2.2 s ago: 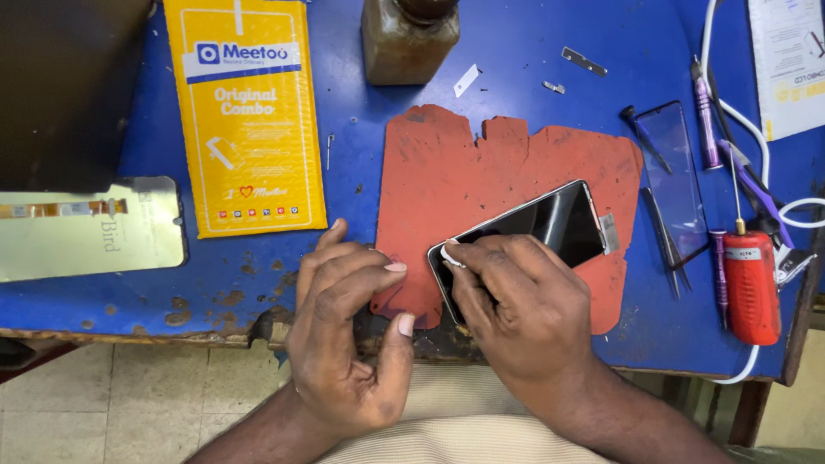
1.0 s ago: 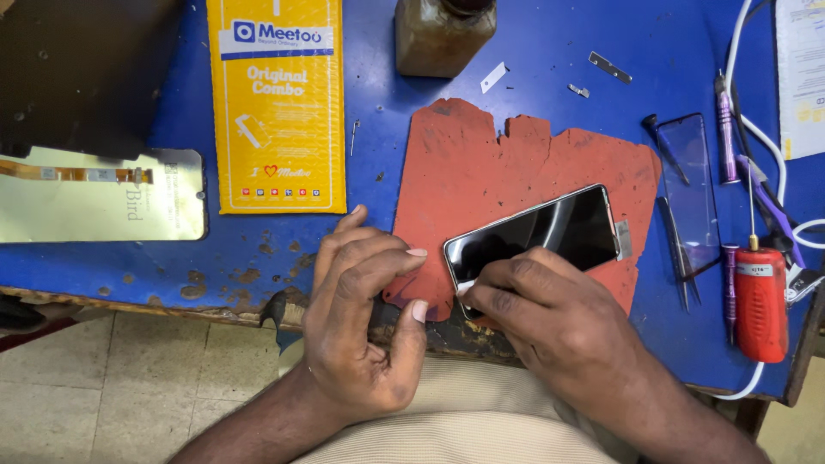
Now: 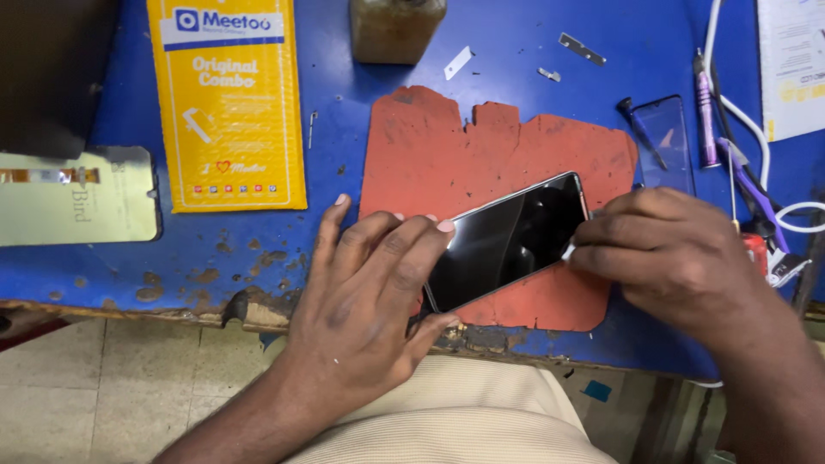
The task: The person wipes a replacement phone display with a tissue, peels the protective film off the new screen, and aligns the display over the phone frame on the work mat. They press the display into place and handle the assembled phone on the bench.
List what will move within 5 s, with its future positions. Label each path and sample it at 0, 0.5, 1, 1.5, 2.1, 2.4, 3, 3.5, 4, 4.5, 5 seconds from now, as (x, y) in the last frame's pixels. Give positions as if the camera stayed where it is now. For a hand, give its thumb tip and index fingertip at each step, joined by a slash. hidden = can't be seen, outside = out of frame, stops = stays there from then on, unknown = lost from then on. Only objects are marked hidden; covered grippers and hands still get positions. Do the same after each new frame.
black phone display panel: (503, 242) (455, 256) (496, 256) (487, 258) (464, 283) (493, 259) (497, 258) (498, 260) (508, 257) (507, 257) (537, 255)
small white tissue: (569, 253) (465, 291) (574, 265) (513, 255) (525, 234) (531, 224) (563, 283) (621, 257) (542, 265) (409, 381) (672, 280)
left hand: (450, 325)/(442, 226) (431, 321)/(433, 221) (432, 325)/(435, 223) (428, 323)/(426, 219) (428, 318)/(408, 212) (431, 321)/(414, 216) (427, 320)/(414, 220) (426, 321)/(417, 219) (429, 331)/(431, 229) (384, 306)/(384, 238) (430, 301)/(448, 202)
right hand: (608, 263)/(576, 248) (490, 302)/(491, 292) (602, 280)/(582, 269) (535, 264)/(526, 260) (449, 250)/(438, 251) (556, 231)/(541, 231) (593, 288)/(571, 286) (624, 260)/(630, 248) (545, 278)/(552, 256) (429, 384)/(419, 365) (670, 296)/(673, 275)

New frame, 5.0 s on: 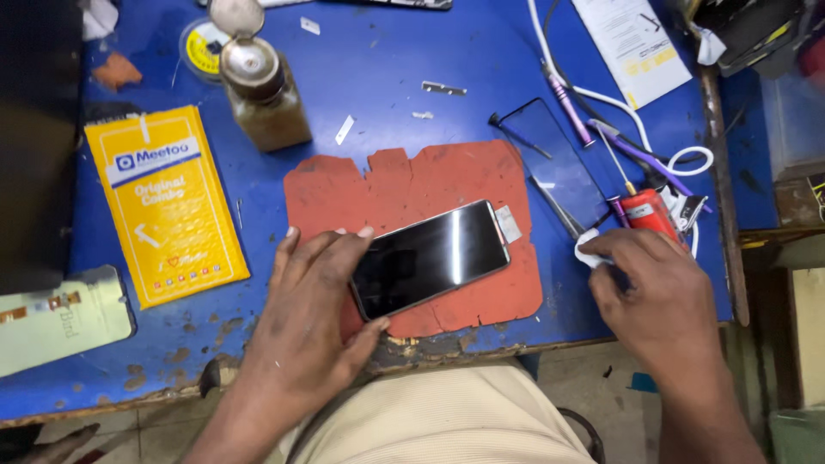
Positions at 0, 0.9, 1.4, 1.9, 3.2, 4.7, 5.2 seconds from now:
clear black-edged glass screen protector: (554, 168) (576, 113) (696, 142) (627, 264) (607, 269) (669, 218) outside
thin transparent protective film: hidden hidden hidden hidden hidden (662, 210) (726, 123)
left hand: (383, 326)/(361, 238) (340, 383)/(344, 371) (340, 426)/(359, 389) (589, 200)/(584, 182) (599, 191)/(590, 177) (638, 212)/(650, 183) (627, 106)/(610, 109)
right hand: (601, 262)/(594, 243) (592, 148)/(592, 131) (761, 134)/(715, 86) (664, 312)/(621, 208) (621, 329)/(596, 242) (649, 252)/(664, 160) outside

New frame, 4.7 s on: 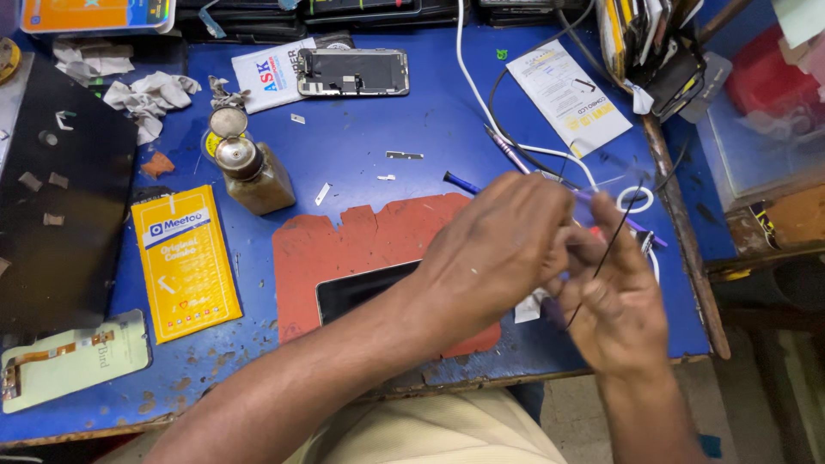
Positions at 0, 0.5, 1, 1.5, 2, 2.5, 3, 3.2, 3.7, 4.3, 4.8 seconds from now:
clear black-edged glass screen protector: (596, 251) (789, 152) (631, 243) (413, 296) (405, 302) (406, 302) (406, 303) (405, 302) (404, 304) (395, 303) (395, 305)
thin transparent protective film: (586, 245) (631, 166) hidden hidden hidden hidden hidden hidden hidden hidden hidden
left hand: (554, 247)/(555, 222) (545, 159)/(536, 162) (446, 79)/(441, 91) (255, 330)/(266, 325) (269, 329)/(276, 319) (271, 333)/(275, 322) (278, 333)/(276, 319) (290, 339)/(279, 307) (331, 358)/(306, 291) (358, 355)/(323, 275) (358, 361)/(325, 279)
right hand: (588, 284)/(598, 200) (820, 153)/outside (578, 258)/(637, 175) (444, 336)/(419, 264) (436, 342)/(412, 264) (436, 342)/(415, 264) (435, 341)/(416, 262) (434, 341)/(414, 261) (434, 341)/(415, 261) (444, 342)/(417, 261) (457, 343)/(434, 254)

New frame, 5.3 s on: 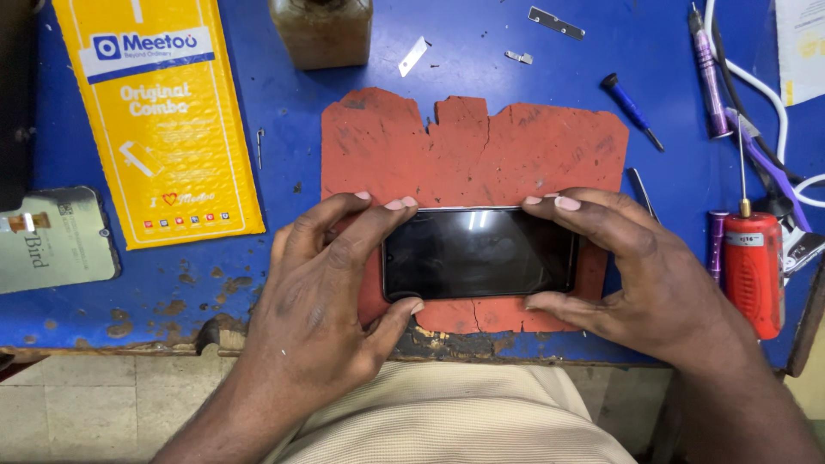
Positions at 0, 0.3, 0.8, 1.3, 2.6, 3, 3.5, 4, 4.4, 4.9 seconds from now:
black phone display panel: (478, 253) (478, 253) (478, 253) (478, 253) (478, 253) (477, 258) (691, 300) (610, 247) (642, 276) (471, 197)
phone frame chassis: hidden hidden hidden hidden hidden hidden (720, 332) (628, 275) (457, 231) (450, 318)
left hand: (413, 310)/(402, 205) (413, 310)/(401, 206) (413, 310)/(401, 204) (410, 310)/(397, 205) (396, 310)/(394, 207) (418, 311)/(399, 211) (683, 384)/outside (587, 359)/(728, 219) (376, 281)/(380, 164) (324, 284)/(460, 92)
right hand: (528, 308)/(557, 206) (528, 308)/(558, 207) (529, 307)/(557, 208) (536, 314)/(563, 207) (553, 298)/(611, 205) (554, 309)/(626, 199) (606, 337)/(684, 184) (573, 314)/(659, 206) (580, 338)/(700, 219) (437, 277)/(618, 169)

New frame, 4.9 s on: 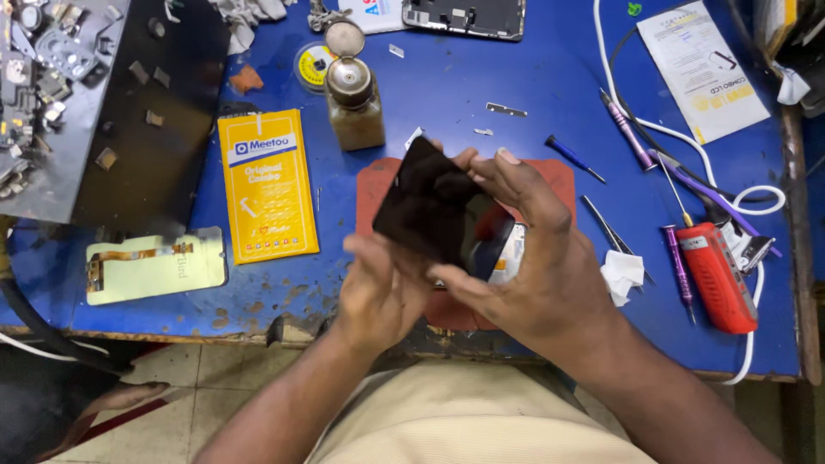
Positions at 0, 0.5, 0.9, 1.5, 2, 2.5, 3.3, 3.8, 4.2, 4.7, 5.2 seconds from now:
black phone display panel: (445, 210) (437, 181) (459, 192) (448, 200) (455, 201) (453, 200) (457, 200) (463, 200) (467, 201) (470, 201) (474, 198)
left hand: (348, 239)/(430, 149) (344, 163)/(430, 119) (393, 120)/(492, 136) (367, 132)/(465, 115) (367, 131)/(466, 115) (364, 132)/(467, 115) (362, 130)/(467, 114) (362, 134)/(468, 114) (364, 137)/(474, 117) stops
right hand: (432, 274)/(499, 166) (541, 243)/(535, 206) (517, 301)/(516, 266) (500, 284)/(497, 231) (503, 288)/(500, 228) (505, 284)/(501, 226) (502, 286)/(502, 224) (499, 292)/(498, 221) (496, 291)/(488, 221) (490, 291)/(479, 221) (482, 292)/(477, 223)

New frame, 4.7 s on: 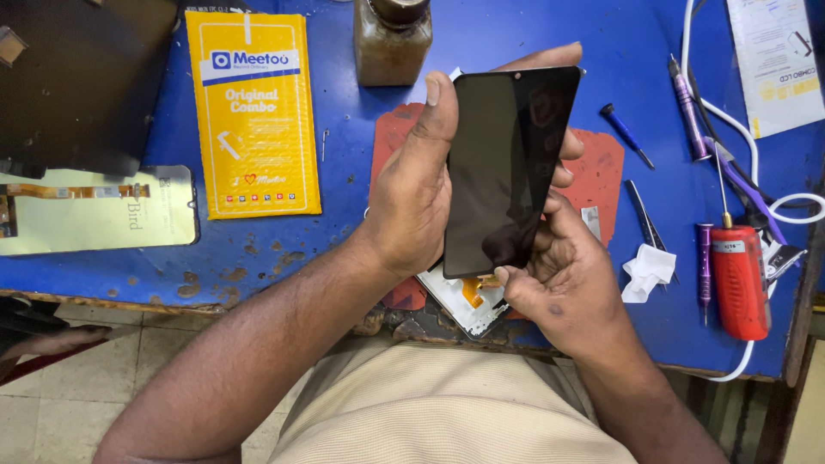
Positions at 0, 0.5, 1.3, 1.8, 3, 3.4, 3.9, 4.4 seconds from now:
left hand: (419, 77)/(552, 71) (426, 74)/(555, 68) (421, 85)/(551, 77) (431, 97)/(565, 78) (455, 288)/(444, 231) (461, 276)/(453, 231) (459, 276)/(466, 233) (452, 275)/(459, 228)
right hand: (507, 272)/(507, 193) (500, 273)/(504, 195) (494, 278)/(496, 190) (487, 274)/(500, 188) (486, 278)/(499, 210) (484, 274)/(503, 218) stops

